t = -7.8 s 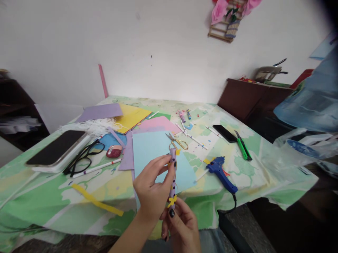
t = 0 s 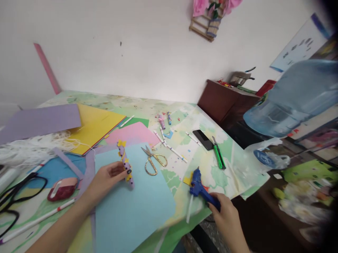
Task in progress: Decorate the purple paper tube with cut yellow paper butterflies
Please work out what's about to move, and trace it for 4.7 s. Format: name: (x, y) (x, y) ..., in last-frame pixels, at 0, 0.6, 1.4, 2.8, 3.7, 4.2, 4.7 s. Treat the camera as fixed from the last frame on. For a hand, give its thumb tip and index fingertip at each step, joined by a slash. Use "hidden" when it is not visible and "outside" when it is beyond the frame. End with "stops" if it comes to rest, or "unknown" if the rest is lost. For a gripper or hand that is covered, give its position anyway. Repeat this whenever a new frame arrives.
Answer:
purple paper tube with yellow butterflies: (126, 165) (124, 164) (120, 159) (125, 134) (127, 124) stops
blue hot glue gun: (202, 190) (210, 164) (215, 165) stops
gold-handled scissors: (153, 160) (153, 160) (152, 160) (181, 156) (181, 156) stops
large yellow paper sheet: (95, 126) (95, 126) (95, 126) (95, 126) (95, 126) (99, 121) (95, 124)
left hand: (132, 170)/(131, 169) (130, 167)/(129, 165) (126, 163)/(124, 162) (127, 128)/(126, 128) (128, 163)/(124, 150) (109, 134)/(107, 131) (88, 133)/(85, 130)
right hand: (211, 201)/(208, 196) (221, 172)/(216, 166) (158, 162)/(158, 158) (179, 149)/(181, 145) (178, 148)/(179, 148) (176, 148)/(178, 149) (175, 148)/(176, 150)

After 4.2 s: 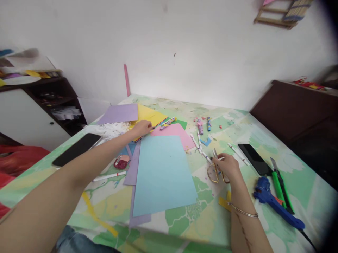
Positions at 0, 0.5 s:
left hand: (154, 129)/(153, 127) (141, 126)/(140, 123)

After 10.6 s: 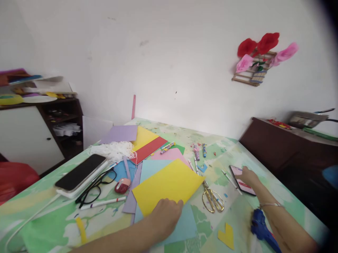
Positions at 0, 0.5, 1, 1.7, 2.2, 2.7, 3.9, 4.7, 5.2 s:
large yellow paper sheet: (168, 186) (168, 210) (168, 202) (177, 193) (196, 184) (168, 187) (158, 192) (133, 159) (117, 137)
light blue paper sheet: (177, 221) (177, 221) (177, 221) (177, 221) (177, 221) (177, 221) (149, 240) (129, 205) (119, 186)
notched lilac paper sheet: (132, 195) (132, 195) (132, 195) (132, 195) (132, 195) (132, 195) outside (144, 210) (140, 186)
small yellow paper piece: hidden hidden hidden hidden hidden hidden hidden (171, 200) (182, 164)
long yellow paper strip: (82, 232) (82, 232) (82, 232) (82, 232) outside hidden (129, 246) stops
left hand: (171, 214)/(177, 212) (182, 206)/(181, 194) (153, 192)/(148, 177) (143, 186)/(146, 178) (91, 252)/(111, 233) (132, 211)/(136, 202) (150, 186)/(146, 186) unknown
right hand: (234, 169)/(237, 167) (187, 190)/(188, 179) (186, 186)/(187, 179) (190, 185)/(190, 179) (209, 180)/(209, 171) (179, 188)/(186, 177) (171, 185)/(170, 176) (171, 173)/(172, 169) (190, 158)/(191, 156)

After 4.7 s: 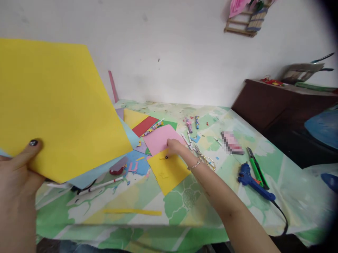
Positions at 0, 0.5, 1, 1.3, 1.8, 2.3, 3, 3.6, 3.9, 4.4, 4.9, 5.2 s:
large yellow paper sheet: (118, 141) (90, 121) (121, 125) (151, 126) (164, 142) (163, 132) stops
light blue paper sheet: (126, 182) (111, 169) (130, 160) (150, 162) (158, 168) (160, 170) stops
notched lilac paper sheet: (141, 183) (133, 165) (144, 166) (151, 179) (159, 178) (162, 178) stops
small yellow paper piece: (168, 171) (173, 138) (200, 127) (216, 128) (209, 129) (172, 160) (162, 147) (167, 149) stops
right hand: (164, 148)/(166, 145) (181, 131)/(182, 129) (218, 129)/(217, 127) (230, 136)/(228, 136) (223, 137)/(222, 138) (187, 146)/(186, 147) (174, 164)/(173, 158) (178, 157)/(177, 156) (178, 160)/(177, 156) (180, 161)/(177, 158) (183, 156)/(179, 152) (179, 158)/(179, 155)

